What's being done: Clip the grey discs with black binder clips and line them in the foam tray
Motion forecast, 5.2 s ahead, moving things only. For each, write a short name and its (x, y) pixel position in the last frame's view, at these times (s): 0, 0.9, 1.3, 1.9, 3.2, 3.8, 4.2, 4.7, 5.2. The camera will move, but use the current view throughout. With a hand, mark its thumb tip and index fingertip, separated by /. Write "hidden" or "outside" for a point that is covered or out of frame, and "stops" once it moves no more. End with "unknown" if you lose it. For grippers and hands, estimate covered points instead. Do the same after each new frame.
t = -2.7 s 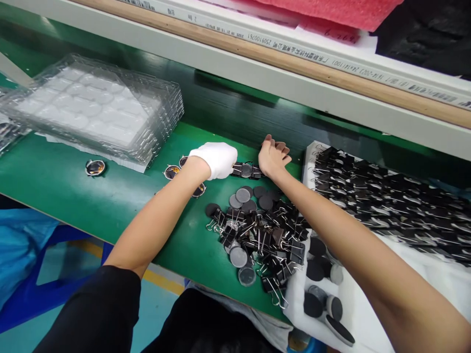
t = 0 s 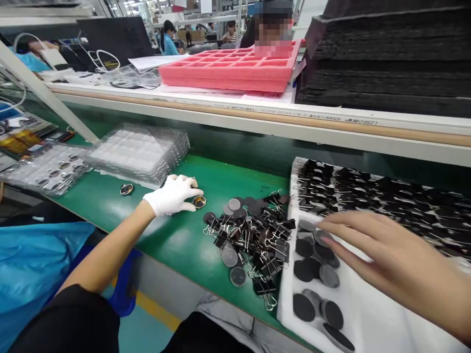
round metal watch case: (199, 201) (225, 198) (225, 199) (233, 187) (232, 190) (231, 188) (230, 186) (230, 185) (224, 183)
grey disc: hidden (228, 195) (225, 197) (233, 185) (232, 188) (237, 187) (234, 186) (230, 184) (224, 182)
black binder clip: hidden hidden hidden (261, 178) (245, 188) (246, 188) (233, 179) (224, 181) (224, 181)
black binder clip: hidden hidden hidden hidden hidden hidden hidden (259, 185) (236, 183)
left hand: (195, 207)/(201, 194) (222, 203)/(224, 190) (223, 205)/(232, 190) (234, 192)/(235, 183) (233, 194)/(229, 187) (240, 193)/(235, 186) (239, 189)/(223, 186) (222, 185)/(226, 179) (220, 187)/(218, 181)

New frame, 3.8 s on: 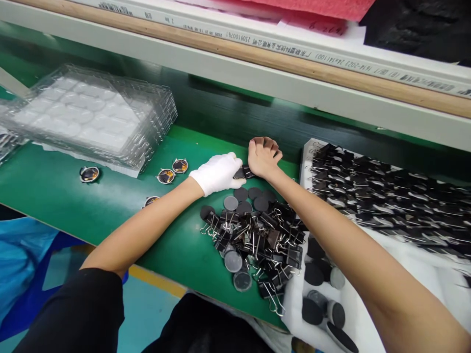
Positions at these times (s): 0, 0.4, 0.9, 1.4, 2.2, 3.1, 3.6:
round metal watch case: (231, 174) (230, 173) (230, 170) (222, 168) (229, 167) hidden hidden
grey disc: (238, 174) (235, 172) (230, 169) (222, 167) (229, 166) (249, 162) (298, 216)
black binder clip: (247, 173) (235, 164) (222, 166) (222, 165) (222, 164) (237, 160) (285, 209)
black binder clip: hidden hidden (266, 173) (237, 169) (239, 170) (261, 163) (311, 219)
left hand: (243, 181)/(235, 171) (243, 177)/(221, 171) (221, 171)/(225, 162) (218, 173)/(214, 165) (222, 171)/(224, 163) (245, 140)/(236, 161) (284, 189)/(268, 192)
right hand: (252, 142)/(250, 143) (270, 147)/(271, 151) (276, 166)/(270, 170) (257, 153)/(244, 140) (251, 139)/(250, 140) (254, 168)/(254, 158) (317, 230)/(309, 217)

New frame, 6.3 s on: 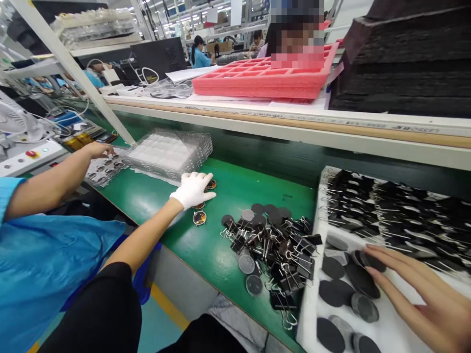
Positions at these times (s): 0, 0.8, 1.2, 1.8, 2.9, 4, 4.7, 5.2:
round metal watch case: (210, 184) (244, 195) (243, 195) (240, 193) (241, 194) hidden (236, 193) (234, 193)
grey disc: hidden (255, 191) (244, 193) (240, 191) (241, 192) (246, 191) (236, 192) (234, 192)
black binder clip: hidden hidden hidden (246, 215) (254, 194) (256, 194) (241, 189) (233, 182)
left hand: (215, 192)/(212, 177) (247, 204)/(244, 189) (248, 204)/(243, 192) (239, 200)/(249, 184) (243, 199)/(236, 190) (250, 199)/(241, 189) (237, 199)/(245, 182) (228, 195)/(241, 186)

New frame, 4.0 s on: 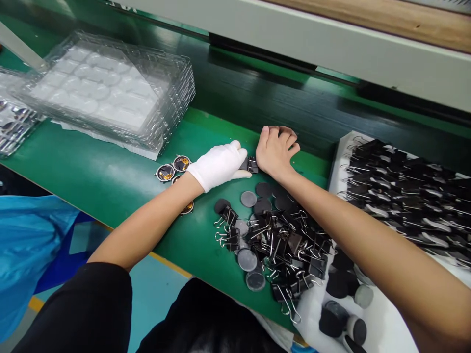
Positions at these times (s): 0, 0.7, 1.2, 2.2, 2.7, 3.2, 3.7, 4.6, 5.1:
round metal watch case: hidden (232, 168) (228, 167) (233, 161) (233, 161) (235, 160) (241, 161) hidden hidden
grey disc: (244, 163) (231, 167) (228, 165) (232, 159) (233, 160) (235, 159) (241, 160) (261, 188) outside
black binder clip: (252, 165) (239, 163) (227, 151) hidden hidden (226, 157) (233, 158) (249, 181) outside
black binder clip: hidden hidden (236, 210) (246, 162) (248, 164) (250, 164) (250, 163) (274, 190) outside
left hand: (248, 175)/(236, 160) (233, 177)/(245, 151) (220, 170)/(238, 157) (230, 167)/(229, 153) (229, 168)/(230, 154) (231, 167)/(233, 152) (238, 168)/(242, 153) (256, 154)/(239, 182) (250, 155)/(254, 157)
right hand: (267, 127)/(267, 130) (218, 229)/(237, 222) (251, 200)/(258, 208) (267, 160)/(255, 167) (271, 151)/(254, 142) (262, 125)/(264, 125) (269, 125)/(267, 126) (268, 195)/(268, 186) outside

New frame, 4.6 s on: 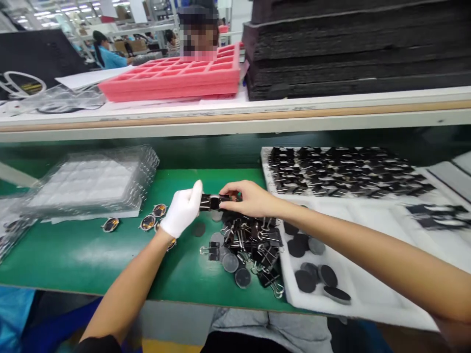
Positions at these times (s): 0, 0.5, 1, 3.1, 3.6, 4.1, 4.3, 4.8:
grey disc: (215, 203) (462, 210) (465, 230) hidden hidden hidden hidden hidden
black binder clip: (205, 202) (440, 208) (443, 231) hidden hidden hidden hidden hidden
black binder clip: (224, 201) outside outside hidden hidden hidden hidden hidden
round metal watch case: (170, 242) (170, 242) (170, 242) (170, 245) (174, 247) (189, 225) (194, 217) (204, 200)
black binder clip: (213, 251) (213, 251) (213, 251) (213, 251) (213, 251) (213, 210) (213, 196) (216, 195)
left hand: (200, 184)/(202, 206) (199, 186)/(206, 186) unknown
right hand: (219, 205)/(219, 200) outside/(463, 200) outside unknown

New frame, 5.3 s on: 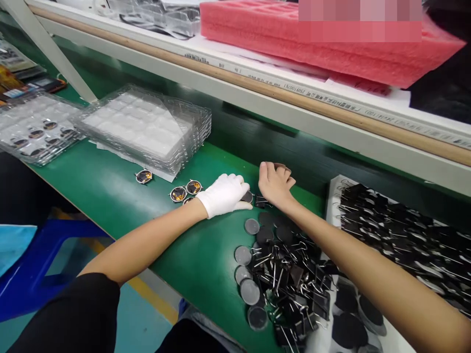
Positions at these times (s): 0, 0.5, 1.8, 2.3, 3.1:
round metal watch case: (247, 199) (253, 199) (245, 194) (247, 192) (258, 194)
grey disc: (247, 197) (253, 197) (245, 192) (247, 191) (258, 193)
black binder clip: (261, 201) (261, 200) (237, 190) (240, 190) (251, 192)
left hand: (251, 206)/(241, 191) (259, 209)/(248, 194) (245, 201)/(235, 185) (247, 200)/(238, 186) (259, 203)/(252, 186)
right hand: (262, 163)/(259, 166) (272, 166)/(266, 169) (282, 189)/(279, 198) (267, 161)/(265, 165) (277, 166)/(272, 166)

